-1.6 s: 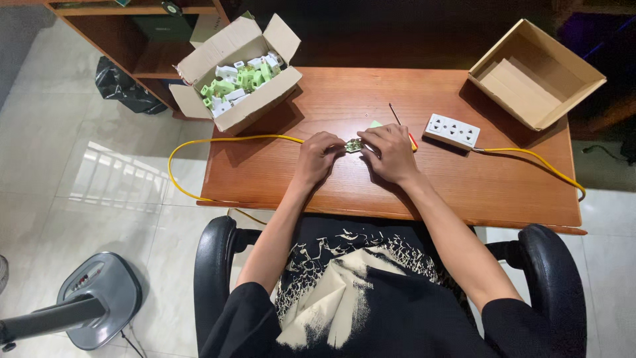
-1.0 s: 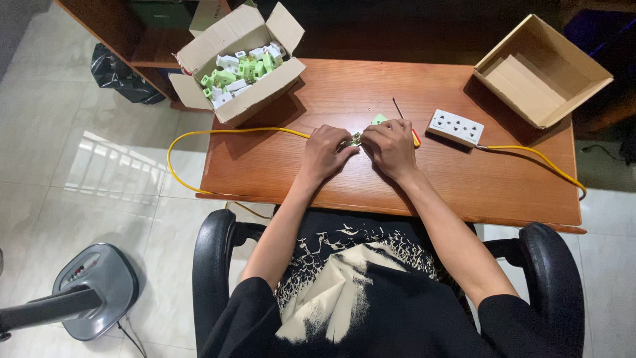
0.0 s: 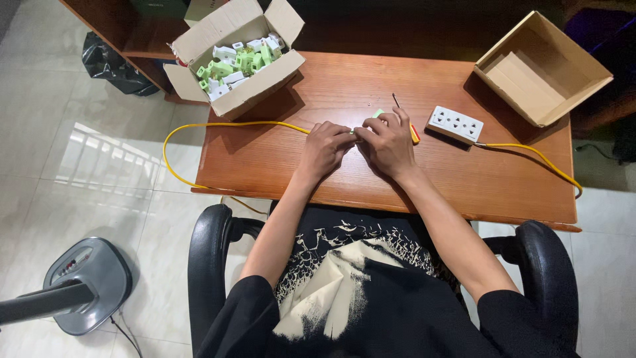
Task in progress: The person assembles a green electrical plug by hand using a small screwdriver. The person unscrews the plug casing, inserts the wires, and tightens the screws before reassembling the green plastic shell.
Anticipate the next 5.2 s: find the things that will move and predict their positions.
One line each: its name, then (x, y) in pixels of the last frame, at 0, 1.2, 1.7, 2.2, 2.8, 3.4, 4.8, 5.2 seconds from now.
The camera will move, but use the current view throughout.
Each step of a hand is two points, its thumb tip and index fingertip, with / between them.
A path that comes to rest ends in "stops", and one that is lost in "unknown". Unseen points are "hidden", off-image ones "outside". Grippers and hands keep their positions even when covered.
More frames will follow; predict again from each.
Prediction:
left hand: (354, 144)/(356, 143) (353, 144)/(356, 143) (356, 142)/(351, 142) (356, 144)/(352, 142) (356, 144)/(351, 142) (356, 145)/(354, 146) (337, 142)/(344, 135) (359, 109)/(367, 101)

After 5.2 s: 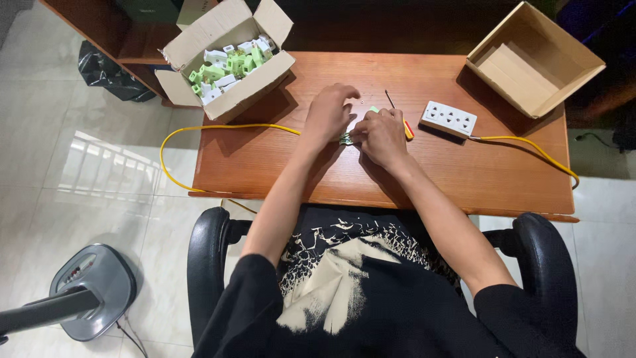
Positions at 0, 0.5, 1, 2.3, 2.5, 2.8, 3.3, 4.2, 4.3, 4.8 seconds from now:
green plug cover: (374, 109) (375, 110) (359, 110) (354, 132) (351, 133) (349, 135) (351, 136) (350, 138) (347, 140) (350, 145)
left hand: (352, 107)/(359, 98) (373, 114)/(383, 115) (356, 111)/(364, 114) (347, 141)/(356, 121) (343, 143)/(352, 120) (344, 143)/(354, 122) (344, 146)/(351, 130) (348, 145)/(348, 135) (348, 148)/(346, 134) (350, 153)/(352, 142)
right hand: (355, 137)/(355, 140) (355, 136)/(354, 142) (355, 138)/(352, 142) (358, 139)/(356, 126) (356, 139)/(355, 128) (356, 139)/(354, 126) (358, 143)/(353, 130) (354, 147)/(354, 135) (352, 148)/(352, 135) (351, 153)/(355, 138)

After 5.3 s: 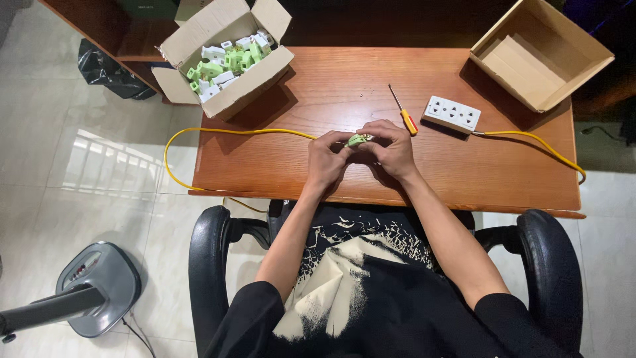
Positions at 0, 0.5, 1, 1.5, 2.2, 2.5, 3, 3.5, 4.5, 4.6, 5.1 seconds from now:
green plug body with metal prongs: (358, 140) (360, 138) (364, 137) (370, 133) (370, 135) (365, 134) (350, 124) (351, 118) (353, 118) (351, 118) (347, 112)
green plug cover: (356, 141) (359, 139) (362, 138) (370, 133) (370, 135) (365, 135) (350, 125) (351, 119) (353, 119) (351, 119) (347, 113)
left hand: (356, 147)/(357, 135) (358, 148)/(363, 136) (356, 144)/(361, 135) (360, 144)/(360, 133) (363, 145)/(365, 135) (364, 146)/(367, 132) (356, 132)/(355, 127) (356, 126)/(352, 122) (354, 129)/(351, 119) (351, 127)/(350, 118) (348, 122)/(346, 111)
right hand: (355, 145)/(357, 131) (358, 143)/(360, 129) (357, 145)/(362, 130) (365, 136)/(367, 129) (366, 137)/(370, 126) (363, 138)/(382, 110) (378, 113)/(378, 111) (371, 136)/(372, 136) (352, 122)/(360, 102) (357, 109)/(357, 99) (360, 96)/(361, 97)

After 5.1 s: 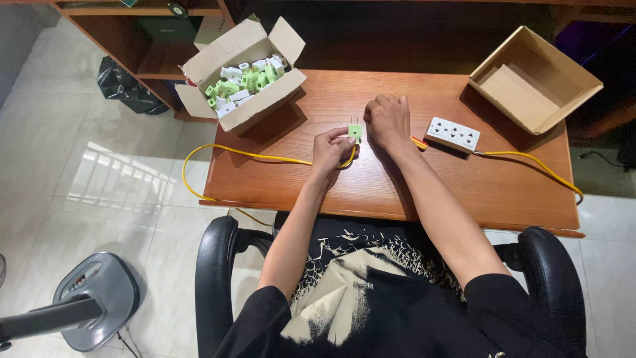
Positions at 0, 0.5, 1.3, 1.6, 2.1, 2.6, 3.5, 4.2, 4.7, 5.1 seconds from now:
green plug body with metal prongs: (355, 129) (353, 128) (323, 118) (314, 120) (330, 125) (361, 122) (363, 123) (366, 126) stops
green plug cover: (355, 130) (353, 129) (323, 119) (314, 121) (330, 126) (361, 124) (363, 123) (366, 127) stops
yellow and red screwdriver: (414, 141) (414, 141) (414, 141) (414, 141) (414, 141) (414, 141) (414, 141) (404, 142) (405, 149) (399, 136)
left hand: (355, 139)/(353, 129) (354, 136)/(351, 125) (324, 124)/(323, 117) (313, 125)/(314, 120) (327, 128)/(326, 123) (360, 127)/(359, 117) (367, 129)/(366, 123) (368, 133)/(364, 128) (374, 137)/(368, 130) (375, 138)/(370, 131)
right hand: (367, 115)/(368, 116) (360, 127)/(357, 124) (359, 149)/(359, 143) (339, 147)/(339, 138) (337, 140)/(337, 139) (365, 124)/(365, 122) (366, 124)/(370, 123) (394, 145)/(394, 140) (419, 155)/(413, 147) (414, 144)/(403, 139)

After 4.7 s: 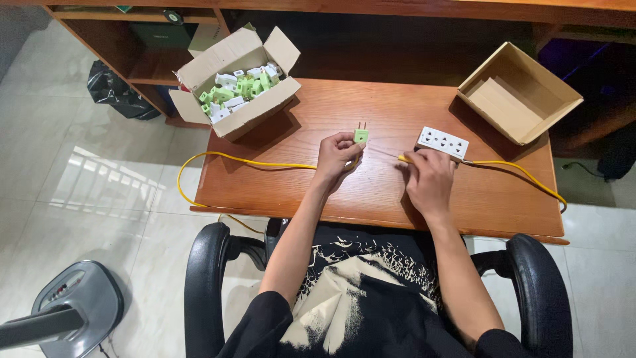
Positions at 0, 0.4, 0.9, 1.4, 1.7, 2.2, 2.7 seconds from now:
yellow and red screwdriver: (399, 157) (394, 146) (385, 145) (389, 143) (386, 144) (384, 146) (390, 143)
right hand: (411, 164)/(405, 156) (406, 152)/(395, 148) (385, 148)/(386, 141) (383, 147)/(392, 140) (382, 148)/(389, 143) (379, 150)/(384, 145) (381, 145)/(401, 142)

